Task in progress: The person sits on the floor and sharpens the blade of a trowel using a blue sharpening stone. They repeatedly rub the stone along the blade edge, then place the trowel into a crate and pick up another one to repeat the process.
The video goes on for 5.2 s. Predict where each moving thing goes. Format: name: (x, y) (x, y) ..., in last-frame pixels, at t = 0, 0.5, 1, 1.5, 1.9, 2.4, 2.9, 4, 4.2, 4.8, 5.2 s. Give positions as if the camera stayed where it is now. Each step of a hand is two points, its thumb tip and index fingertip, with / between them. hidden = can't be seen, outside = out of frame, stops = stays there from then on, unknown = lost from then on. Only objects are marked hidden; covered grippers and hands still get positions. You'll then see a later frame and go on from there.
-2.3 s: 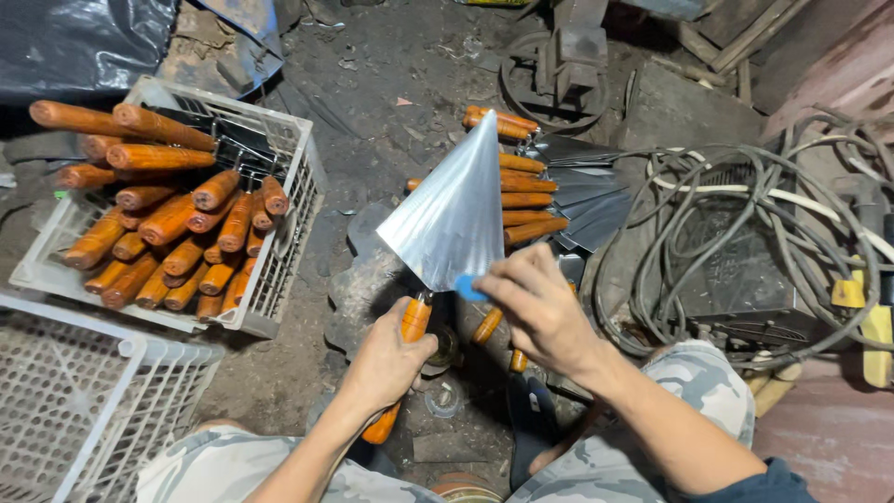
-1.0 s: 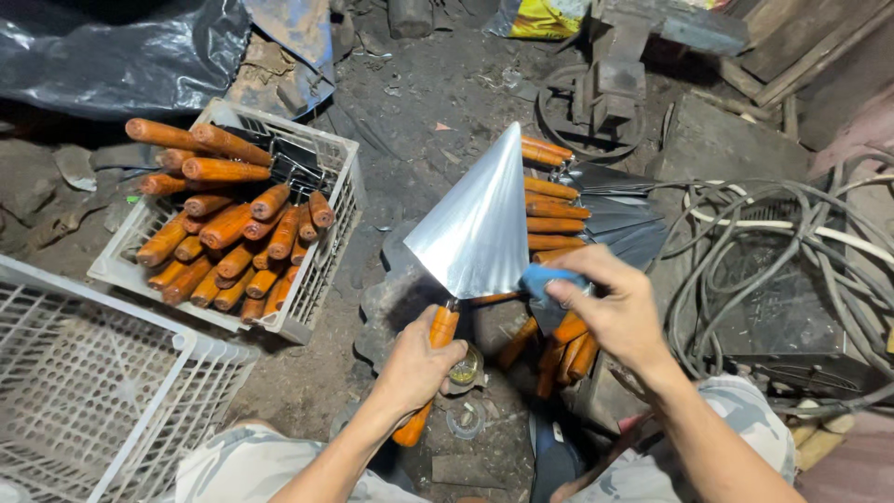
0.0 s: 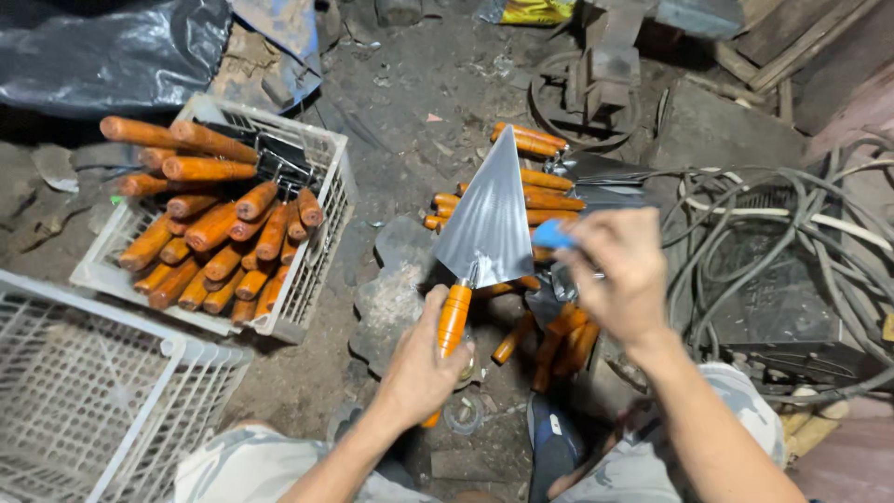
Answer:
blue sharpening stone: (552, 236) (560, 210) (598, 189) (636, 201) (627, 200) (664, 208) (720, 198) (571, 212) (517, 209) (550, 196) (493, 295)
steel trowel with orange handle: (478, 254) (508, 267) (489, 285) (199, 112) (263, 158) hidden hidden (251, 173) stops
steel trowel with orange handle: hidden hidden hidden hidden hidden hidden (568, 226) (493, 220) (491, 241) (507, 270) (478, 264)
left hand: (468, 344)/(437, 286) (471, 385)/(468, 320) (464, 392)/(458, 321) (177, 123)/(161, 93) (248, 166)/(228, 149) (259, 183)/(251, 152) (548, 226)/(551, 217) (498, 326)/(488, 294) (489, 376)/(479, 335) (486, 403)/(485, 365) (475, 391)/(470, 357)
right hand: (565, 253)/(571, 233) (574, 222)/(572, 200) (601, 197)/(608, 190) (635, 211)/(646, 195) (626, 210)/(635, 194) (657, 213)/(672, 200) (709, 200)/(719, 189) (574, 225)/(584, 201) (533, 237)/(529, 209) (571, 211)/(563, 190) (523, 310)/(504, 289)

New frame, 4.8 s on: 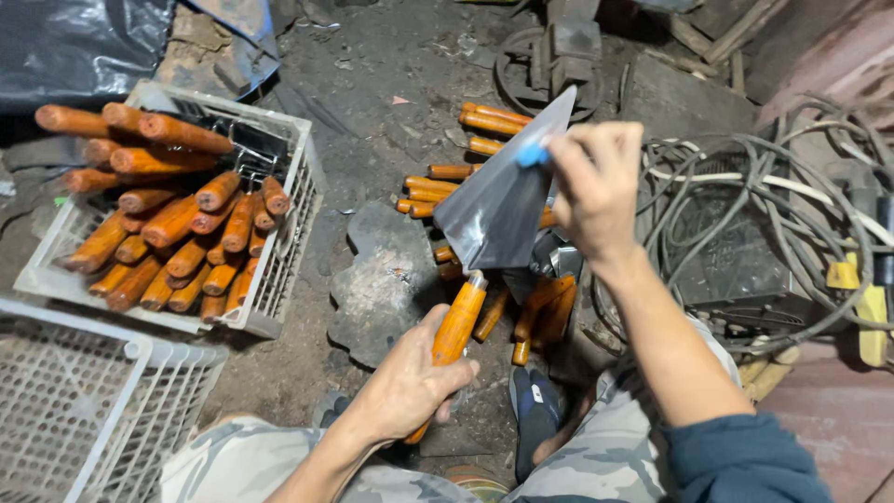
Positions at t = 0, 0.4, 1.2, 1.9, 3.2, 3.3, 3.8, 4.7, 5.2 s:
blue sharpening stone: (532, 155) (478, 262) (457, 282) (473, 226) (480, 251) (479, 244) (475, 258) (479, 249) (541, 194)
steel trowel with orange handle: (492, 233) (462, 229) (494, 247) (493, 256) (449, 222) (458, 218) (442, 200) (462, 221) (462, 237)
left hand: (476, 367)/(473, 331) (464, 357)/(458, 325) (461, 384)/(441, 320) (467, 385)/(451, 323) (440, 328)/(439, 321) (449, 331)/(447, 321) (428, 297)/(405, 276) (453, 309)/(467, 325) (462, 334)/(454, 309)
right hand: (554, 171)/(545, 148) (509, 275)/(489, 254) (492, 299)/(460, 284) (486, 239)/(476, 217) (502, 272)/(493, 241) (499, 263)/(492, 232) (496, 278)/(482, 248) (501, 264)/(484, 247) (557, 211)/(551, 188)

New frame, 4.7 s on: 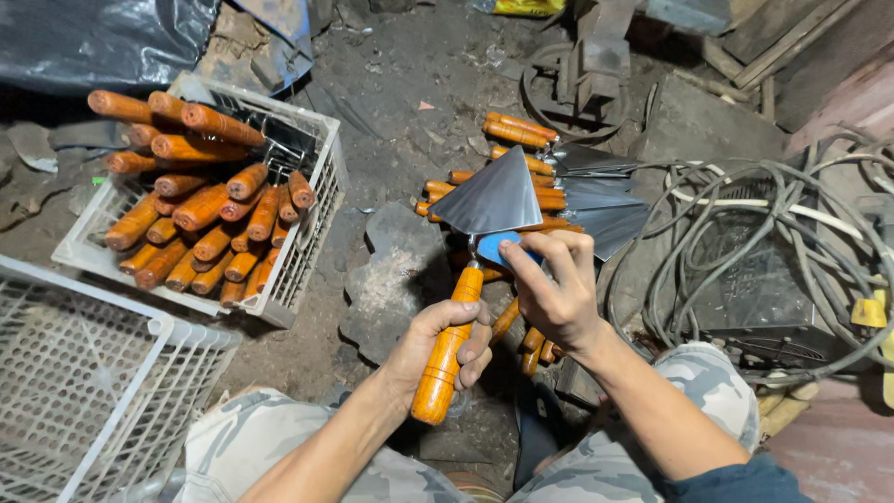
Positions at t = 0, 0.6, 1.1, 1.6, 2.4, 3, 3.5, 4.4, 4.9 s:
blue sharpening stone: (499, 249) (562, 199) (480, 266) (476, 264) (591, 156) (531, 245) (620, 154) (638, 180) (682, 170)
steel trowel with orange handle: (483, 221) (480, 237) (485, 237) (497, 236) (516, 274) (468, 237) (507, 286) (283, 149) (271, 143)
left hand: (469, 307)/(482, 323) (476, 332)/(469, 308) (470, 336)/(466, 307) (467, 347)/(466, 316) (469, 363)/(474, 330) (459, 337)/(458, 311) (464, 380)/(467, 345) (253, 117)/(280, 120) (549, 250)/(557, 239)
right hand: (519, 265)/(504, 247) (577, 216)/(573, 193) (499, 283)/(492, 262) (487, 279)/(493, 258) (597, 164)/(605, 152) (535, 265)/(537, 241) (617, 155)/(627, 147) (639, 182)/(650, 167) (675, 167)/(684, 159)

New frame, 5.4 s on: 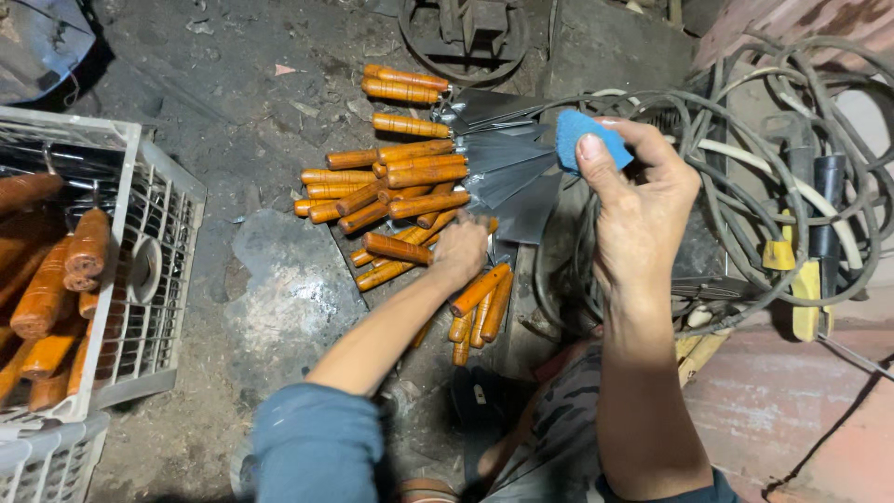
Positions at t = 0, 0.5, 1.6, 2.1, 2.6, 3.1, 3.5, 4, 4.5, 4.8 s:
blue sharpening stone: (590, 142) (592, 143) (322, 329) (300, 341) (424, 184) (361, 324) (451, 180) (321, 326) (349, 306) (337, 298)
steel trowel with orange handle: (490, 225) (330, 276) (288, 420) (325, 363) (315, 412) (257, 398) (315, 434) (189, 406) (114, 444) (96, 406)
left hand: (475, 239)/(478, 223) (363, 328)/(346, 341) (362, 423)/(342, 422) (367, 426)/(354, 426) (356, 439)/(339, 434) (336, 427)/(324, 425) (355, 457)/(338, 448) (330, 400)/(299, 327) (310, 397)/(311, 337) (321, 369)/(316, 337)
right hand: (584, 143)/(594, 129) (579, 145)/(595, 131) (345, 329)/(337, 320) (337, 352)/(331, 339) (442, 196)/(439, 175) (412, 329)/(374, 309) (453, 184)/(456, 159) (350, 333)/(333, 318) (380, 321)/(347, 305) (370, 306)/(340, 299)

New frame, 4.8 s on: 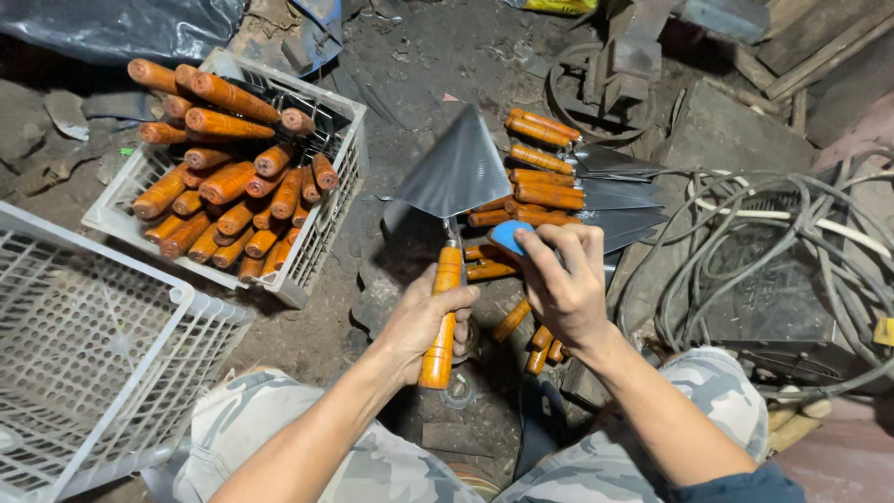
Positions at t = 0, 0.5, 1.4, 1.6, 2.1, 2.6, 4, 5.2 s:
blue sharpening stone: (511, 236) (498, 246) (506, 264) (513, 240) (534, 196) (506, 256) (470, 257) (521, 227)
steel trowel with orange handle: (453, 200) (499, 223) (456, 208) (484, 205) (508, 229) (492, 228) (519, 244) (480, 230)
left hand: (476, 292)/(467, 276) (498, 325)/(490, 319) (465, 294)/(446, 261) (472, 304)/(447, 261) (481, 332)/(469, 292) (467, 330)/(451, 289) (469, 352)/(466, 310) (458, 329)/(440, 283)
right hand: (526, 254)/(522, 231) (522, 255)/(515, 238) (518, 279)/(517, 257) (526, 257)/(526, 231) (565, 214)/(552, 184) (509, 285)/(507, 253) (511, 280)/(480, 254) (549, 260)/(527, 233)

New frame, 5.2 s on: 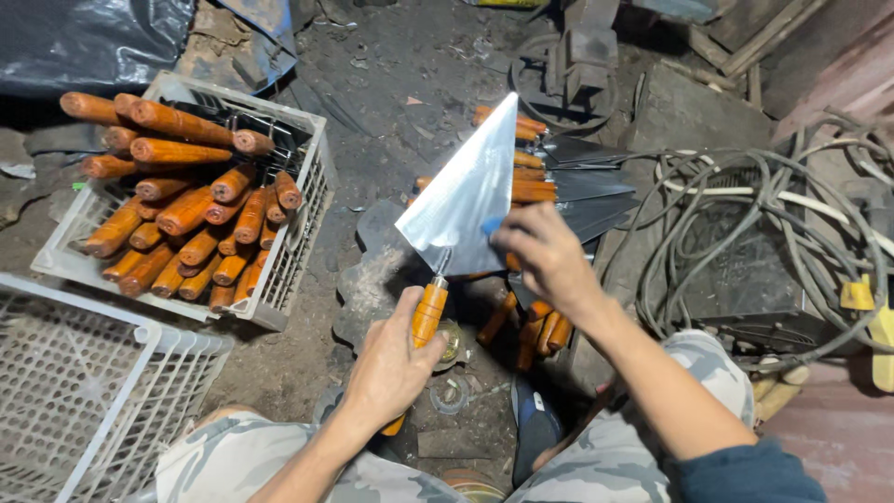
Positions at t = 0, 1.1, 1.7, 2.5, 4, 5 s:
blue sharpening stone: (493, 226) (474, 248) (474, 241) (479, 249) (676, 170) (611, 201)
steel trowel with orange handle: (453, 233) (441, 196) (462, 194) (373, 146) hidden hidden
steel trowel with orange handle: (545, 219) (545, 219) (545, 219) (545, 219) (537, 234) (483, 202)
left hand: (439, 335)/(417, 290) (445, 301)/(431, 279) (450, 303)/(445, 275) (369, 252)/(351, 211) (527, 245)/(532, 233) (452, 241)/(438, 225)
right hand: (524, 257)/(498, 232) (506, 280)/(481, 249) (496, 266)/(483, 241) (490, 264)/(486, 241) (678, 178)/(689, 161) (612, 210)/(618, 195)

